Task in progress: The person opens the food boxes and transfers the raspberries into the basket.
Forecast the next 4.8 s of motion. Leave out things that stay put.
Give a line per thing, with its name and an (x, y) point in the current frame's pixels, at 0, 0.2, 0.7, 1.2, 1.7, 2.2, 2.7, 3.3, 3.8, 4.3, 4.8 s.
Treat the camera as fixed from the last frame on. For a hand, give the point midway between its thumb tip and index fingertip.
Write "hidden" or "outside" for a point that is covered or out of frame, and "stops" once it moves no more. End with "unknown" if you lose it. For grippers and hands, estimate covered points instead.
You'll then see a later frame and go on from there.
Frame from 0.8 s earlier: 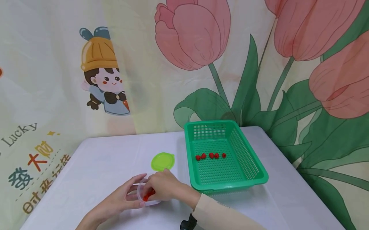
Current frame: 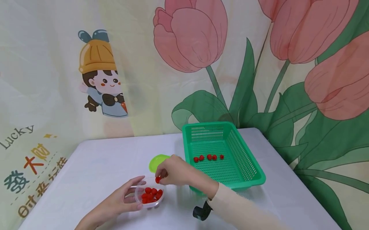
red raspberry: (158, 180) (170, 165) (189, 150) (195, 153) (196, 160) (197, 166) stops
right hand: (150, 179) (161, 165) (180, 150) (187, 153) (187, 159) (188, 165) (188, 166) (189, 159) (173, 164) (151, 182) (142, 189)

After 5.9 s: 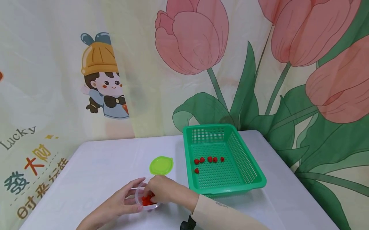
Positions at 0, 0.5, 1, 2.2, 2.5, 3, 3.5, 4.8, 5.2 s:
red raspberry: hidden hidden hidden (179, 162) (193, 155) (202, 157) (202, 162) (204, 169) (205, 169)
right hand: (139, 197) (140, 196) (140, 197) (168, 163) (183, 154) (193, 156) (192, 162) (195, 164) (190, 159)

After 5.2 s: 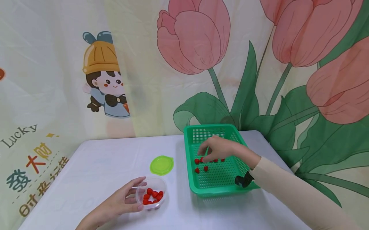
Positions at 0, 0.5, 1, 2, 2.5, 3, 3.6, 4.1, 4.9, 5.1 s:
red raspberry: hidden hidden hidden hidden hidden hidden (156, 191) (176, 167) (208, 154) (210, 157)
right hand: (191, 158) (169, 167) (152, 179) (143, 192) (142, 194) (142, 194) (147, 191) (166, 167) (197, 153) (200, 156)

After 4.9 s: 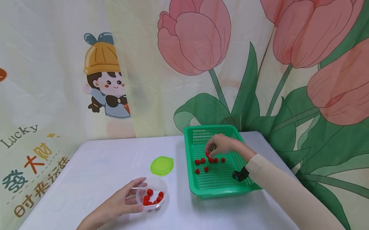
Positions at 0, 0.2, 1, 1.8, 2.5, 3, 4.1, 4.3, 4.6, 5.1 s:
red raspberry: (208, 155) (210, 157) (212, 167) stops
right hand: (198, 154) (200, 156) (202, 165) (203, 163) (185, 161) (160, 171) (141, 194) (140, 196) (140, 199) (139, 202)

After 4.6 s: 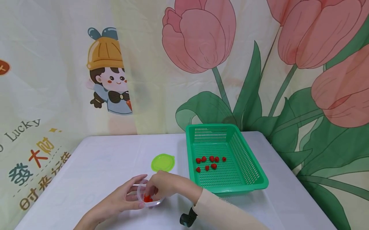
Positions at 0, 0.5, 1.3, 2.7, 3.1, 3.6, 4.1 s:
red raspberry: hidden hidden (152, 195) (219, 156) (219, 161) (219, 165) (221, 166)
right hand: (142, 196) (141, 199) (143, 194) (209, 155) (209, 159) (210, 163) (211, 163)

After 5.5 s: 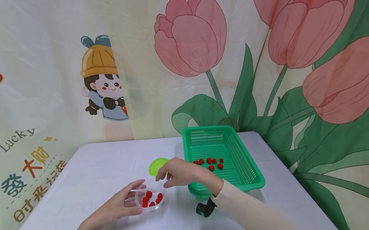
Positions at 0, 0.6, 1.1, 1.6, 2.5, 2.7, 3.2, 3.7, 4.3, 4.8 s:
red raspberry: (152, 204) (152, 204) (152, 204) (157, 197) (166, 182) (182, 165) (215, 151) (222, 157) (226, 163) (226, 166)
right hand: (152, 183) (141, 196) (141, 201) (141, 204) (158, 182) (173, 167) (205, 151) (213, 156) (216, 162) (217, 165)

